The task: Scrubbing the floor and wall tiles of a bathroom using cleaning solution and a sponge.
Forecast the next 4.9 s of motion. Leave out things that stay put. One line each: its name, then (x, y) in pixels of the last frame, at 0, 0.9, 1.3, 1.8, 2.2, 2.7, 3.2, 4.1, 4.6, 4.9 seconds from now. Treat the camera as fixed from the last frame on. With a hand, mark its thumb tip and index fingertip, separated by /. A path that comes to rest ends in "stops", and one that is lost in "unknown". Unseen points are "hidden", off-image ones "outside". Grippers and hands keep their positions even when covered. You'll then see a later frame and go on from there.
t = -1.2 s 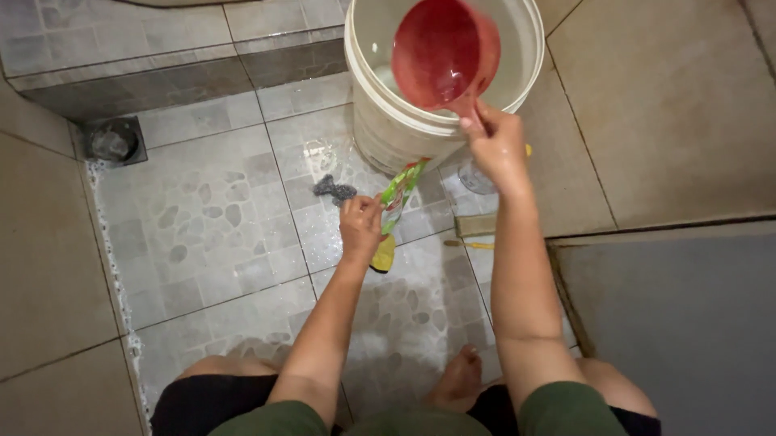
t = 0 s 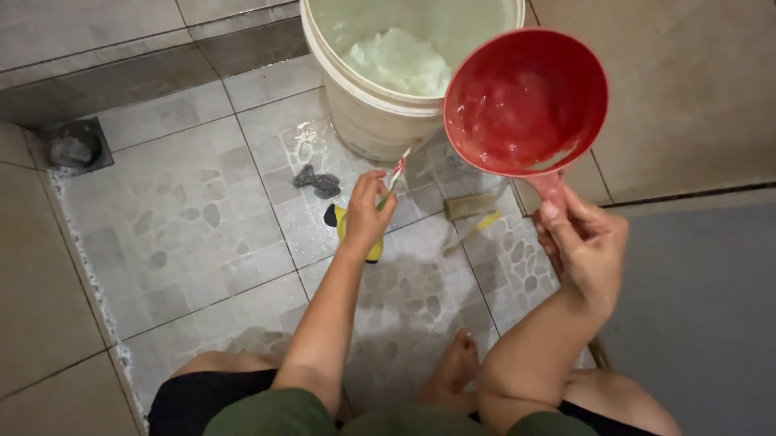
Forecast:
red plastic water dipper: (525, 104) (479, 155) (479, 148) (482, 138) (479, 136) (474, 133) (471, 47) (409, 46) stops
green soap refill pouch: (394, 178) (396, 176) (398, 176) (399, 179) (397, 179) (393, 179) (376, 192) (407, 215) (391, 226) (387, 232)
yellow and black sponge cloth: (352, 233) (352, 233) (352, 233) (352, 233) (352, 233) (352, 233) (352, 233) (352, 233) (343, 238) (335, 242)
left hand: (393, 192)/(385, 194) (406, 198)/(411, 173) (412, 197)/(406, 175) (411, 199)/(406, 182) (409, 198)/(405, 181) (408, 200)/(403, 182) (382, 207)/(378, 194) (364, 195)/(358, 187) (348, 233)/(344, 235) (344, 232)/(342, 234)
right hand: (542, 200)/(558, 175) (519, 233)/(534, 207) (510, 234)/(530, 208) (507, 233)/(529, 209) (501, 234)/(525, 211) (488, 241)/(515, 214) (491, 103)/(493, 75) (444, 196)/(442, 200) (412, 206)/(420, 212) (413, 206)/(416, 215)

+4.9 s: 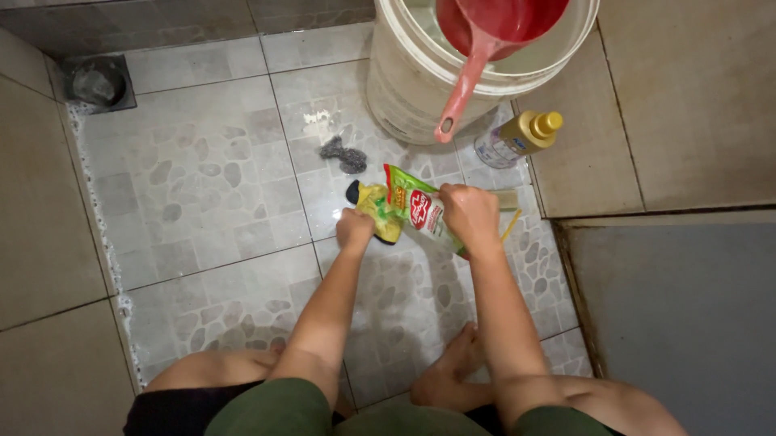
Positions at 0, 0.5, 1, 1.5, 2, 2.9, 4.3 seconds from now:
green soap refill pouch: (426, 211) (469, 182) (478, 154) (481, 131) (478, 124) stops
yellow and black sponge cloth: (377, 212) (378, 208) (384, 207) (382, 206) (382, 206) (394, 202) hidden
left hand: (361, 213)/(357, 215) (374, 217)/(353, 209) (369, 218)/(361, 214) (367, 219)/(355, 209) (375, 199)/(375, 203) (383, 192)/(379, 178) (325, 77)/(310, 40)
right hand: (442, 192)/(443, 202) (494, 193)/(498, 186) (474, 187)/(486, 188) (443, 171)/(458, 169) (383, 208)/(389, 198) (402, 182)/(385, 186) (399, 62)/(340, 95)

